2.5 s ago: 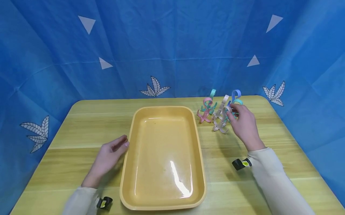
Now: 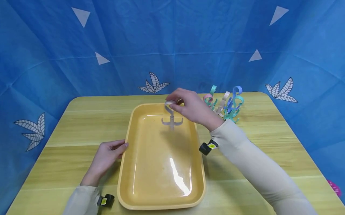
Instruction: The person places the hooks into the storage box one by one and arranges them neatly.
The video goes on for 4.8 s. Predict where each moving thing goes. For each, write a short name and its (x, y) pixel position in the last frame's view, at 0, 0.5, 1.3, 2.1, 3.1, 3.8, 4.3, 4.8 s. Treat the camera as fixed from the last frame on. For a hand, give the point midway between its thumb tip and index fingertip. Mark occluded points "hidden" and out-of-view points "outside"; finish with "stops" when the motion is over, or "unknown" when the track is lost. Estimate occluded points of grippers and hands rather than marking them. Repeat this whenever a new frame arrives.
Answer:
pale gray plastic hook: (172, 117) (162, 118) (152, 121) stops
pink plastic hook: (208, 99) (208, 99) (208, 99) (208, 99) (208, 99) (208, 99) (208, 99) (201, 107)
right hand: (169, 104) (159, 105) (149, 109) (150, 106) (196, 95) (207, 96) (208, 98) (209, 98)

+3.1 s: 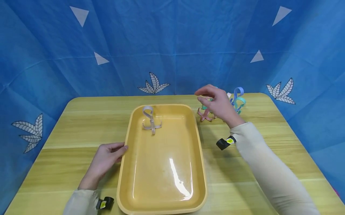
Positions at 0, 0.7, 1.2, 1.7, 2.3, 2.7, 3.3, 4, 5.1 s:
pink plastic hook: (205, 114) (205, 114) (205, 114) (206, 112) (207, 108) (206, 106) (195, 110) (183, 116) (177, 122)
right hand: (197, 96) (208, 98) (209, 99) (210, 99) (211, 92) (208, 89) (191, 94) (180, 101) (176, 111)

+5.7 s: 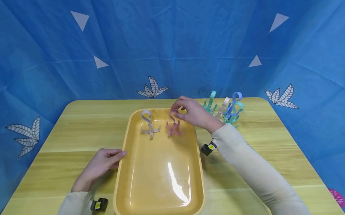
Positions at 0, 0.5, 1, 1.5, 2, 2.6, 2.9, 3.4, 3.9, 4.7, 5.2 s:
teal plastic hook: (233, 116) (233, 116) (233, 116) (233, 116) (233, 116) (233, 116) (228, 118) (229, 117) (229, 114) (226, 110) (213, 110)
right hand: (173, 114) (182, 108) (202, 99) (223, 100) (234, 101) (241, 101) (239, 104) (240, 104) (244, 102) (240, 102) (230, 104)

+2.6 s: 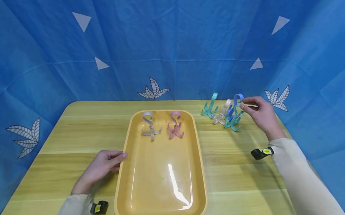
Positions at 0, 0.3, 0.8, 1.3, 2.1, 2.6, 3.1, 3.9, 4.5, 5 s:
teal plastic hook: (233, 119) (234, 119) (235, 119) (237, 116) (236, 116) (227, 118) (213, 121) (195, 128) (183, 129) (173, 132)
right hand: (242, 102) (241, 105) (242, 105) (245, 103) (242, 103) (232, 105) (217, 106) (197, 116) (183, 116) (170, 120)

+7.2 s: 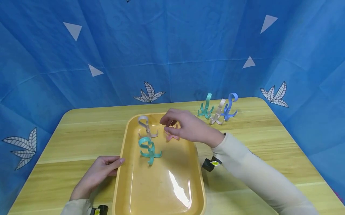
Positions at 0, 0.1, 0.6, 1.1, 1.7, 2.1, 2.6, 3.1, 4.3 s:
right hand: (164, 127) (170, 124) (195, 113) (212, 105) (222, 100) (221, 102) (221, 103) (222, 103) (223, 100)

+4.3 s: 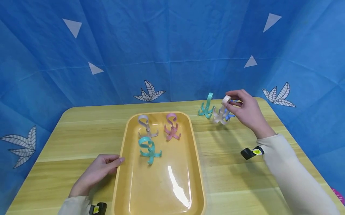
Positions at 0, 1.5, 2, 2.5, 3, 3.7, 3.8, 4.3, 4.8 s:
cream plastic hook: (222, 112) (206, 124) (202, 130) (197, 136) (187, 140) (176, 148) stops
right hand: (225, 99) (209, 113) (204, 118) (198, 126) (189, 131) (175, 140) stops

